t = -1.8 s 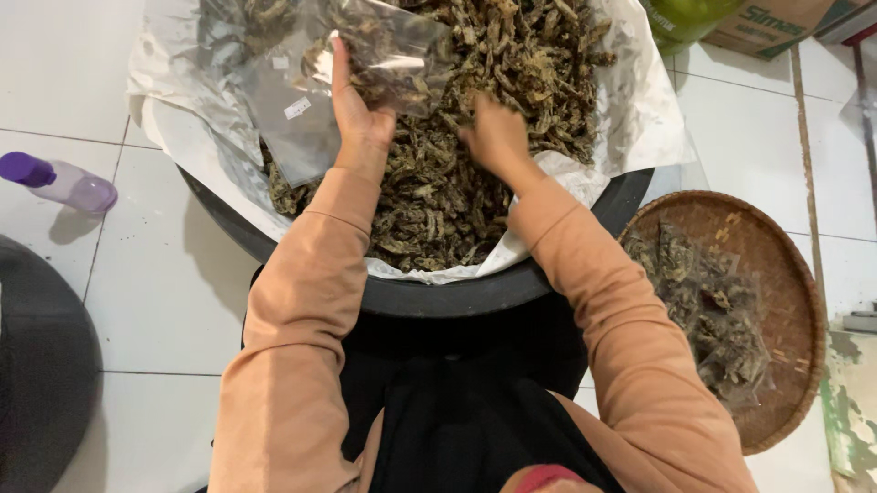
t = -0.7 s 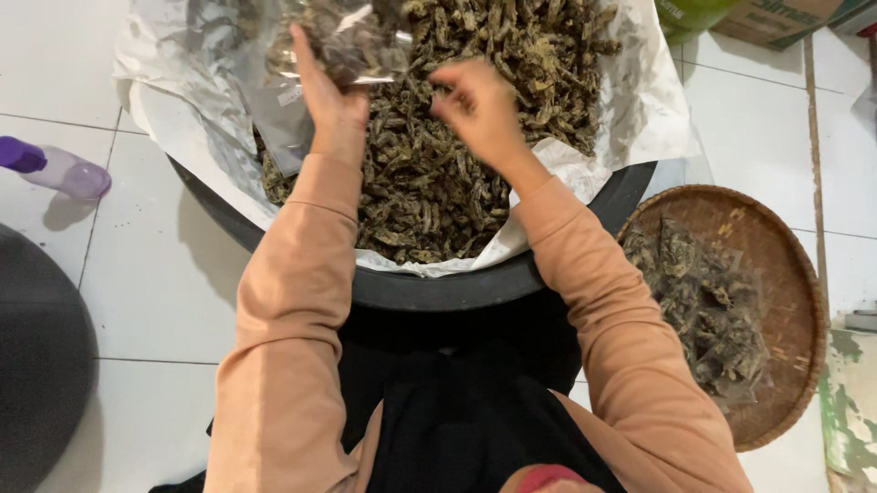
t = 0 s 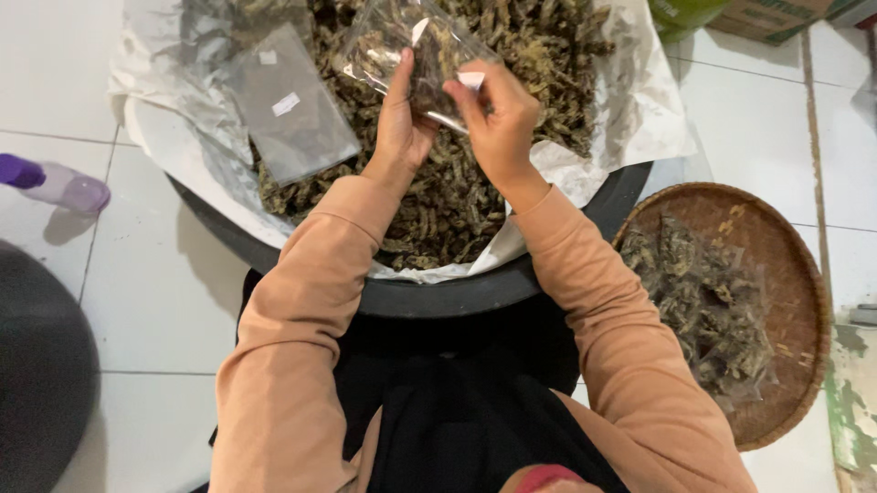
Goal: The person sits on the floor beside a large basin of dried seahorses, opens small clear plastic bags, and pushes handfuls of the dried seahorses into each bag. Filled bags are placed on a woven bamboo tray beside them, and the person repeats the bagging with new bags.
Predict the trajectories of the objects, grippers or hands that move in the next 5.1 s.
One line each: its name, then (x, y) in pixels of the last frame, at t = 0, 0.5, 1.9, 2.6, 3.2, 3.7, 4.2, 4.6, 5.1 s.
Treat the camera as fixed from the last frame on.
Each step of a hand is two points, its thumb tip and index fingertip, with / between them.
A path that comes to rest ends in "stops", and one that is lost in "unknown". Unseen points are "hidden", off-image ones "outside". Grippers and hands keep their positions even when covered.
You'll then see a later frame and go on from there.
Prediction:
clear plastic bag: (418, 58) (553, 65) (728, 259) stops
clear plastic bag: hidden hidden (306, 73) (433, 25) (324, 58) (357, 46) (363, 42) (385, 53) (387, 58)
handful of dried seahorses: hidden hidden hidden hidden hidden hidden (416, 155) (542, 13) (552, 16)
left hand: (402, 52)/(424, 54) (449, 92)/(466, 79) (274, 22)/(268, 20) (429, 83)/(429, 19) (253, 20)/(216, 5) (269, 45)/(277, 25) (270, 47)/(301, 55) (297, 59)/(305, 64) (300, 58)/(307, 62)
right hand: (443, 86)/(452, 65) (534, 99)/(577, 50) (398, 53)/(388, 36) (440, 57)/(429, 4) (400, 105)/(384, 84) (428, 200)/(403, 132) (426, 188)/(402, 140) (499, 39)/outside (523, 22)/outside

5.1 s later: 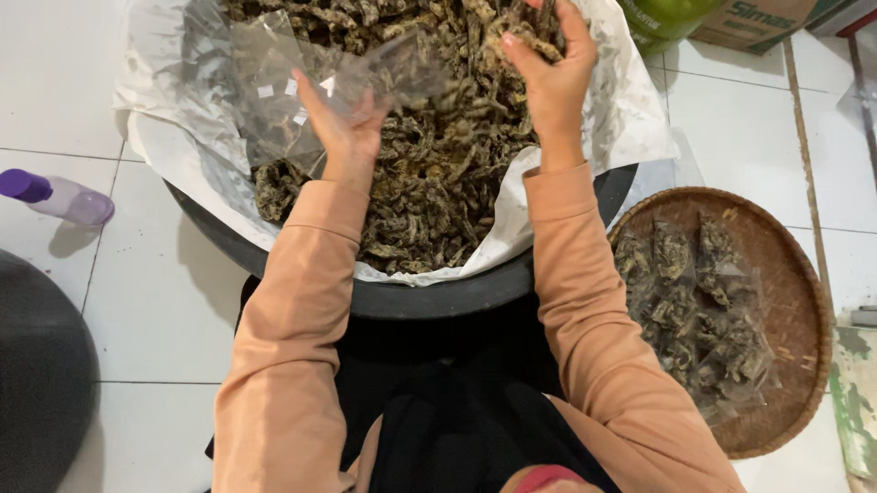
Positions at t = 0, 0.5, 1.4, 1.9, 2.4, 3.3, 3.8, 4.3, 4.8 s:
clear plastic bag: (381, 75) (398, 73) (413, 93) (391, 84) (312, 67) (369, 66) (404, 83) (374, 75) (372, 76)
handful of dried seahorses: hidden hidden hidden hidden hidden (521, 39) (462, 63) (441, 82) (455, 93)
left hand: (297, 76)/(305, 80) (315, 78)/(334, 90) (334, 90)/(390, 86) (310, 64)/(387, 45) (244, 80)/(304, 42) (281, 80)/(331, 62) (321, 79)/(366, 75) (293, 81)/(318, 65) (288, 70)/(312, 52)
right hand: (507, 36)/(525, 2) (524, 36)/(547, 4) (485, 87)/(472, 8) (445, 116)/(442, 37) (428, 262)/(372, 205) (509, 38)/(524, 29) (470, 58)/(457, 31) (439, 90)/(432, 69) (424, 78)/(443, 70)

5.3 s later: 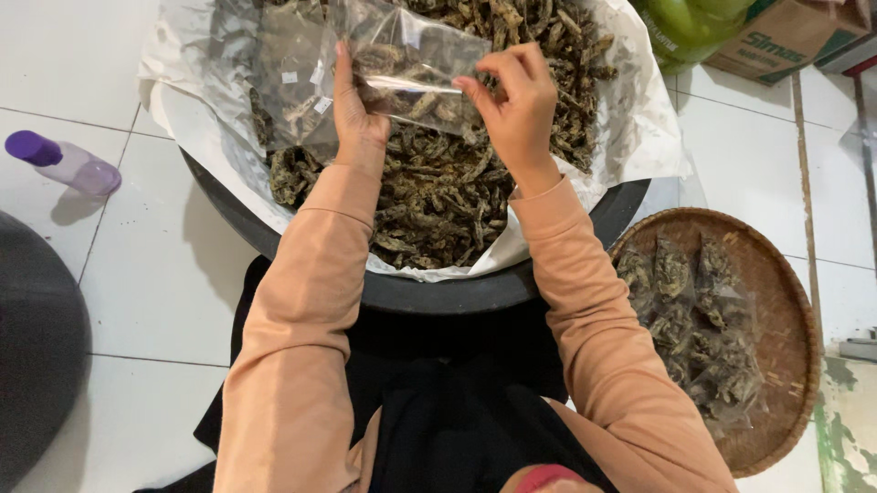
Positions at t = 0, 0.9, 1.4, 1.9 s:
clear plastic bag: (411, 68) (334, 70) (429, 81) (397, 68)
handful of dried seahorses: hidden (417, 163) (479, 85) (491, 99)
left hand: (337, 45)/(352, 38) (259, 49)/(278, 33) (373, 82)/(387, 75) (337, 75)/(352, 64)
right hand: (459, 80)/(479, 72) (418, 173)/(413, 168) (458, 88)/(467, 70) (476, 79)/(483, 76)

